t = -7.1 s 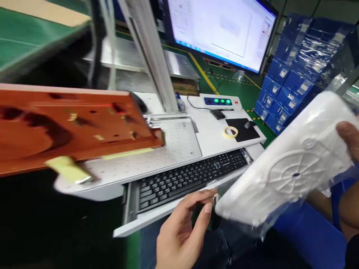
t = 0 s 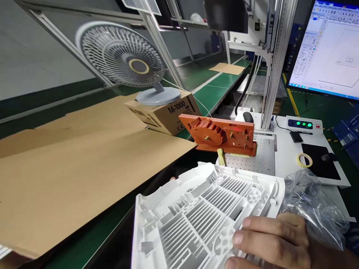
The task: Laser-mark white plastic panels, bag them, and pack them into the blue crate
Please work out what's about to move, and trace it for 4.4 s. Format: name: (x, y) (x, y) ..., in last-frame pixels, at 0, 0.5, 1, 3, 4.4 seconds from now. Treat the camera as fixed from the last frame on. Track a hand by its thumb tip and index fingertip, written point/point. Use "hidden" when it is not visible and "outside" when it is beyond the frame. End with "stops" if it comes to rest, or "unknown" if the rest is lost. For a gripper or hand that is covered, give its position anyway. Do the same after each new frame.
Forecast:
white plastic vented panel: hidden (195, 153) (212, 137) (218, 134) (213, 135)
clear plastic bag: hidden (297, 192) (284, 177) (282, 175) (286, 175)

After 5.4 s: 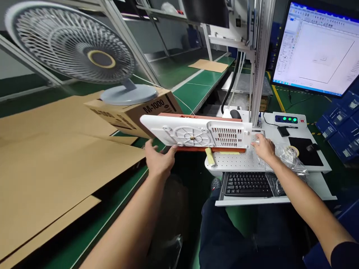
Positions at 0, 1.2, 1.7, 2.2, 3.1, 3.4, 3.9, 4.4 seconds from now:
clear plastic bag: (289, 166) (338, 240) (313, 260) (306, 234) (256, 219) (260, 214) (254, 220) (248, 221)
left hand: (178, 149)/(159, 144) (297, 234)/(291, 194) (305, 263)/(298, 248) (299, 232)/(292, 221) (260, 219)/(257, 216) (264, 211)/(258, 213) (262, 218)/(258, 219) (256, 219)/(251, 222)
right hand: (253, 143)/(256, 136) (316, 207)/(310, 203) (313, 239)/(308, 225) (315, 221)/(314, 198) unknown

